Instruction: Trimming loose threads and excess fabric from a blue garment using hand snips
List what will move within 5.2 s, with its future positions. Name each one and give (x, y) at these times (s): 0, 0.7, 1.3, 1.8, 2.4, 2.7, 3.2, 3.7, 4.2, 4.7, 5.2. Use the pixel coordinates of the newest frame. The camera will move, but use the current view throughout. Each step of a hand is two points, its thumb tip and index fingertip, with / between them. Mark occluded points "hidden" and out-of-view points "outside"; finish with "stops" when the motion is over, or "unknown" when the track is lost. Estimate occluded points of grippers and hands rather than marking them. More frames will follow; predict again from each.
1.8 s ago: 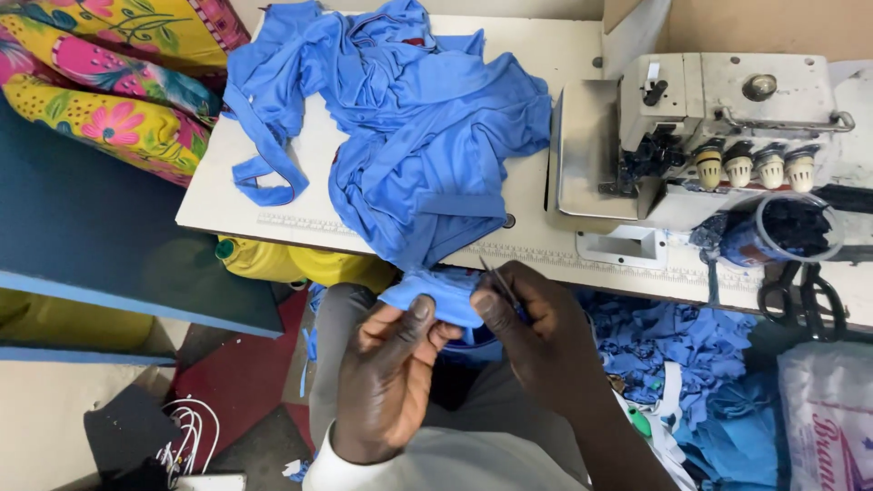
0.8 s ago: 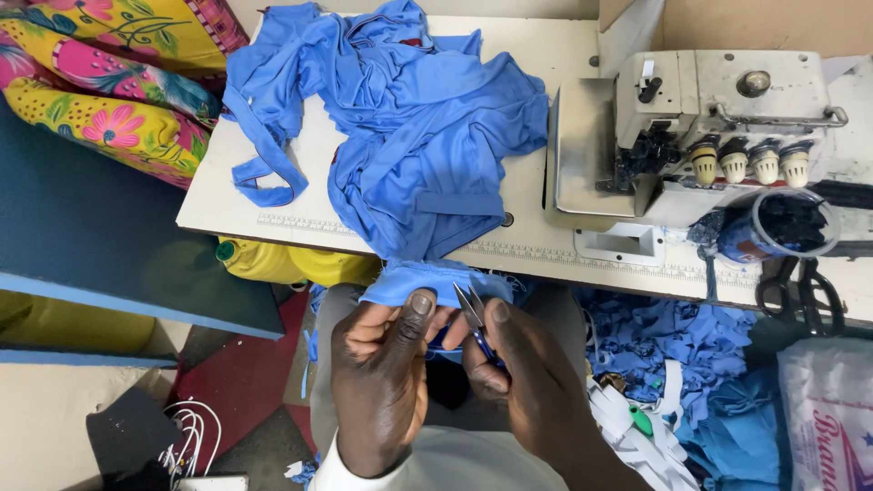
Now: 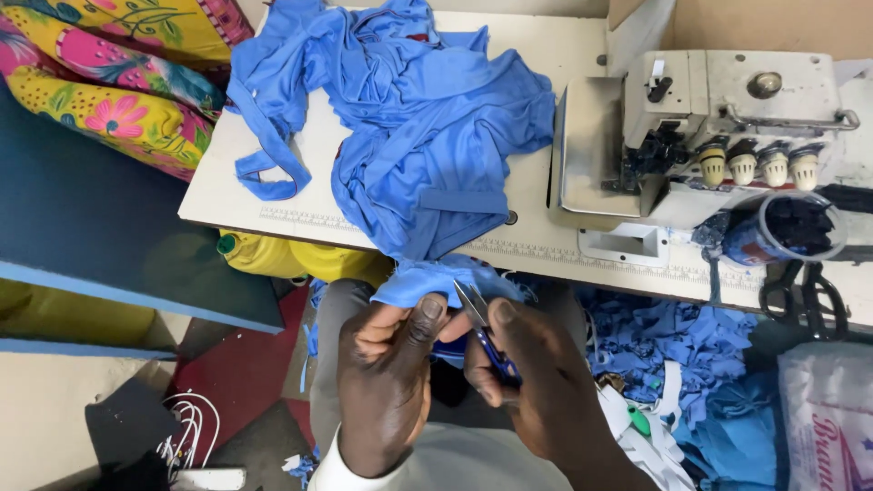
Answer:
blue-handled thread snips: (483, 329) (494, 329) (542, 349) (469, 342) (475, 345) (478, 344) (468, 329) (474, 340) (508, 347) (472, 341) (487, 326)
left hand: (438, 297)/(455, 277) (449, 308)/(469, 305) (435, 301)/(439, 283) (427, 309)/(441, 300) (443, 316)/(454, 310) (439, 321)/(449, 312) (448, 312)/(450, 360) (442, 309)/(450, 348) (456, 321)/(466, 308) (429, 306)/(447, 294) (443, 314)/(458, 299)
right hand: (498, 306)/(440, 340) (507, 312)/(467, 355) (562, 324)/(501, 350) (490, 320)/(429, 353) (488, 321)/(449, 370) (487, 315)/(456, 367) (480, 320)/(450, 361) (480, 314)/(442, 363) (526, 319)/(479, 368) (492, 320)/(449, 379) (508, 310)/(451, 348)

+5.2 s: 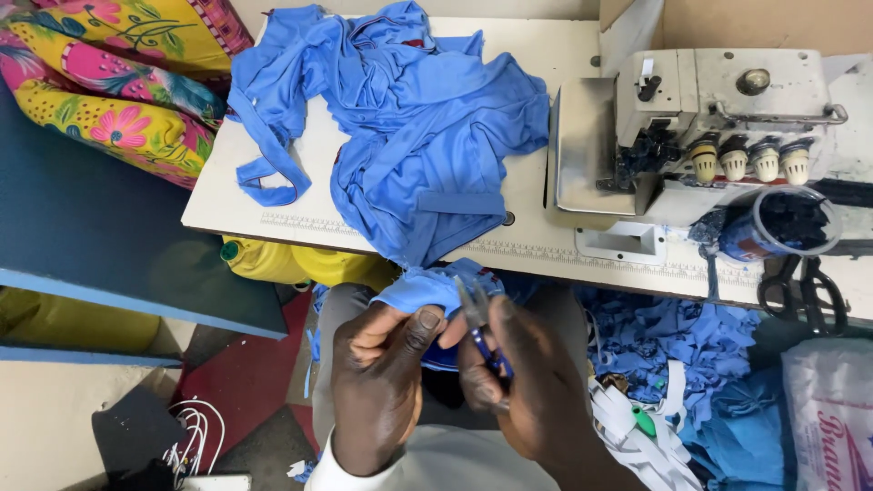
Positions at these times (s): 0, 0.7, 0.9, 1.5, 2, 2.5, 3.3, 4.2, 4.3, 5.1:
blue garment: (434, 293) (449, 326) (454, 313) (428, 277) (429, 278) (434, 279) (434, 282) (450, 308) (457, 305) (440, 278)
blue-handled thread snips: (480, 322) (487, 319) (504, 294) (469, 322) (468, 319) (471, 318) (472, 326) (606, 286) (547, 271) (486, 297)
left hand: (436, 310)/(450, 295) (409, 284)/(424, 294) (415, 286)/(431, 271) (404, 278)/(416, 267) (409, 282)/(424, 272) (421, 286)/(431, 290) (426, 296)/(445, 279) (432, 306)/(439, 283) (442, 305)/(448, 285) (407, 279)/(429, 272)
right hand: (500, 305)/(445, 344) (455, 323)/(463, 324) (480, 301)/(485, 317) (488, 309)/(440, 343) (482, 297)/(456, 362) (484, 294)/(438, 332) (491, 304)/(426, 340) (673, 262)/(571, 275) (518, 257)/(506, 243) (430, 311)/(464, 251)

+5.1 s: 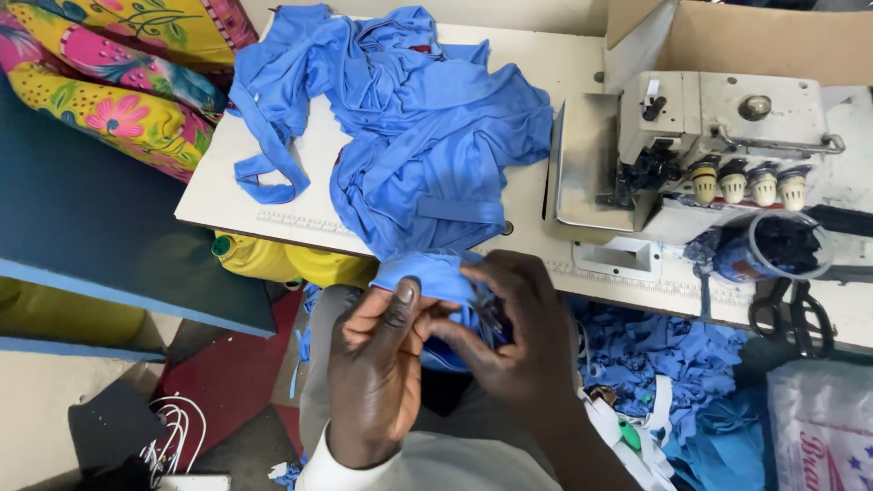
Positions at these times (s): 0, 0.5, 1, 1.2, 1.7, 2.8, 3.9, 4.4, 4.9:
blue garment: (442, 289) (439, 328) (468, 353) (475, 354) (468, 336) (468, 336) (441, 331) (444, 356) (450, 344)
blue-handled thread snips: (488, 311) (489, 283) (505, 281) (515, 277) (526, 263) (501, 260) (475, 298) (465, 304) (497, 289)
left hand: (409, 289)/(431, 283) (419, 284)/(444, 285) (470, 318)/(429, 353) (466, 324)/(426, 355) (448, 320)/(426, 345) (472, 354)/(475, 360) (421, 303)/(430, 272) (432, 294)/(428, 327) (426, 284)/(430, 313)
right hand: (431, 322)/(468, 264) (466, 295)/(472, 312) (483, 284)/(486, 315) (487, 282)/(495, 314) (501, 265)/(517, 300) (473, 262)/(500, 309) (444, 310)/(449, 309) (448, 314)/(454, 326) (471, 295)/(472, 295)

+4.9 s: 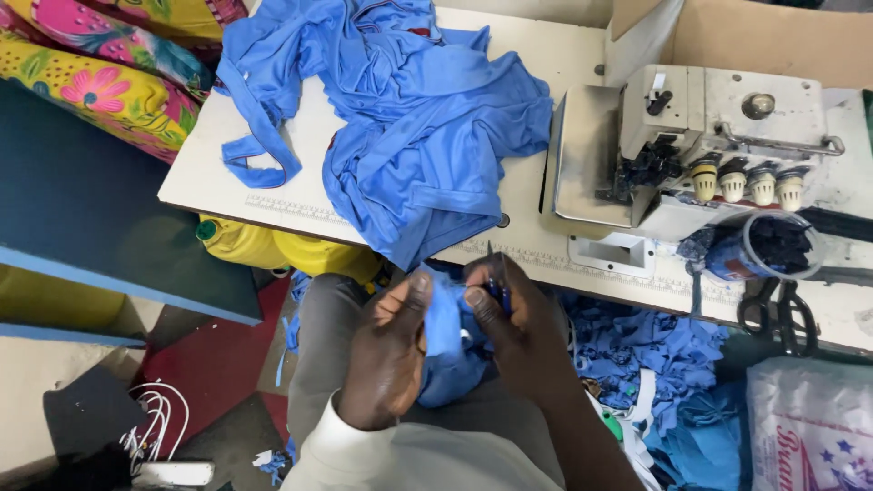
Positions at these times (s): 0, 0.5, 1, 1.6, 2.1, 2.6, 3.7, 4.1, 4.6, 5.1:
blue garment: (447, 338) (453, 327) (439, 294) (428, 283) (433, 283) (439, 279) (444, 270) (445, 275) (455, 293) (447, 270)
blue-handled thread snips: (498, 284) (499, 270) (502, 319) (470, 325) (468, 335) (482, 321) (472, 329) (482, 319) (580, 313) (493, 319)
left hand: (424, 277)/(427, 306) (438, 290)/(435, 314) (404, 287)/(408, 283) (398, 292)/(410, 299) (402, 291)/(417, 299) (415, 291)/(421, 313) (399, 263)/(420, 283) (406, 274)/(421, 285) (399, 268)/(411, 269) (432, 279)/(429, 250)
right hand: (471, 289)/(471, 289) (473, 275)/(470, 278) (525, 309)/(467, 339) (488, 296)/(446, 359) (489, 313)/(455, 357) (499, 305)/(465, 353) (483, 310)/(486, 354) (473, 347)/(506, 295) (612, 270)/(549, 321) (510, 293)/(454, 331)

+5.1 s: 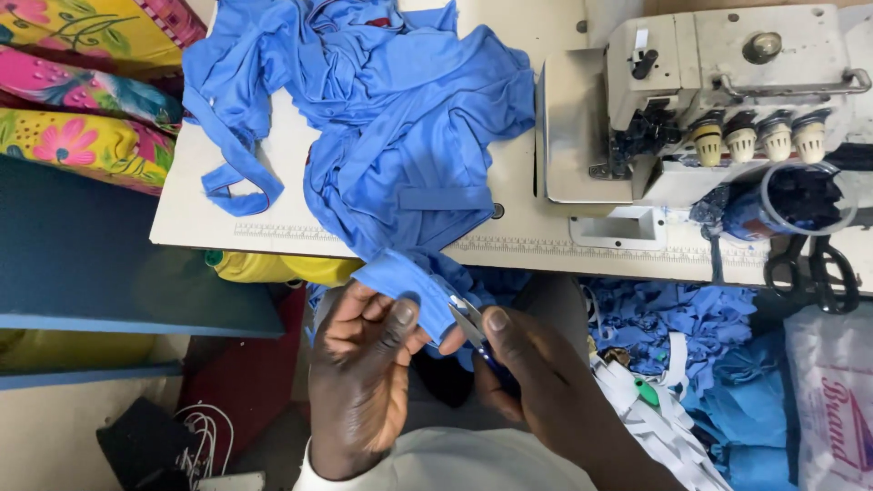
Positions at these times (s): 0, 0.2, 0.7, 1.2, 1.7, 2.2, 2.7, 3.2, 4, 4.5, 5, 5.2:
blue garment: (426, 293) (422, 291) (429, 292) (466, 323) (432, 295) (432, 296) (431, 296) (426, 301) (453, 337) (437, 352) (422, 348) (424, 355)
blue-handled thread snips: (482, 341) (479, 343) (479, 343) (538, 298) (479, 357) (479, 348) (477, 352) (469, 351) (482, 268) (448, 274) (441, 278) (433, 278)
left hand: (410, 307)/(405, 274) (427, 318)/(402, 283) (438, 318)/(418, 273) (476, 363)/(466, 309) (418, 299)/(413, 271) (429, 309)/(421, 275) (415, 301)/(409, 272) (414, 302)/(402, 278) (446, 340)/(443, 292) (413, 315)/(417, 295) (370, 297)/(393, 291) (363, 292)/(374, 324)
right hand: (493, 313)/(444, 356) (491, 313)/(444, 356) (488, 310)/(442, 361) (551, 257)/(516, 335) (489, 330)/(436, 363) (489, 313)/(441, 363) (491, 316)/(451, 369) (458, 371)/(483, 321) (469, 265)/(442, 284) (430, 285)/(404, 288) (423, 289)/(461, 312) (409, 286)/(451, 310)

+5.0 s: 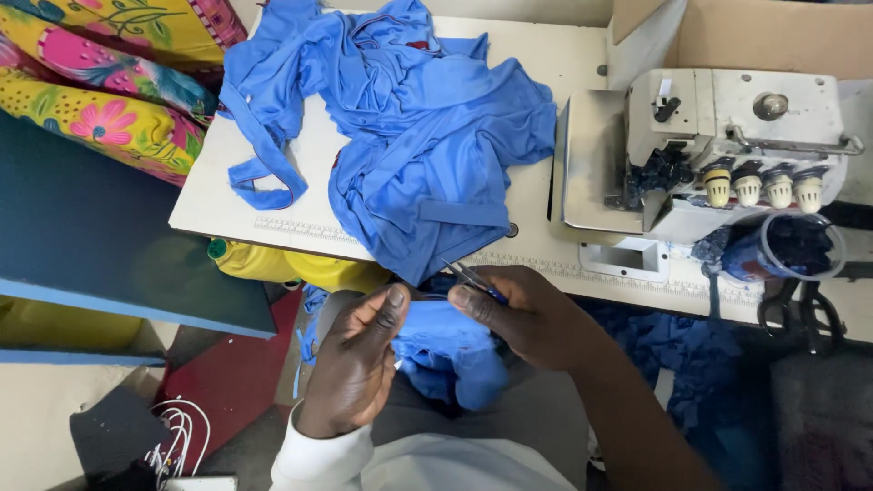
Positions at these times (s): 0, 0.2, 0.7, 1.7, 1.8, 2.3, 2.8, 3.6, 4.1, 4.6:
blue garment: (447, 348) (451, 354) (452, 353) (410, 310) (411, 311) (412, 313) (422, 319) (408, 312) stops
blue-handled thread snips: (473, 282) (467, 282) (449, 284) (456, 324) (457, 325) (455, 326) (496, 302) (457, 325) stops
left hand: (402, 295)/(421, 292) (397, 289)/(403, 321) (460, 349)/(446, 346) (393, 298)/(417, 287) (395, 300)/(418, 285) (393, 300)/(422, 290) (386, 298)/(404, 272) (378, 299)/(397, 289) stops
right hand: (455, 291)/(488, 316) (444, 287)/(481, 313) (420, 293)/(457, 316) (446, 337)/(415, 333) (443, 338)/(414, 332) (445, 336)/(412, 337) (496, 302)/(457, 306) (448, 337)/(417, 333) (443, 338)/(425, 358) (446, 333)/(419, 341)

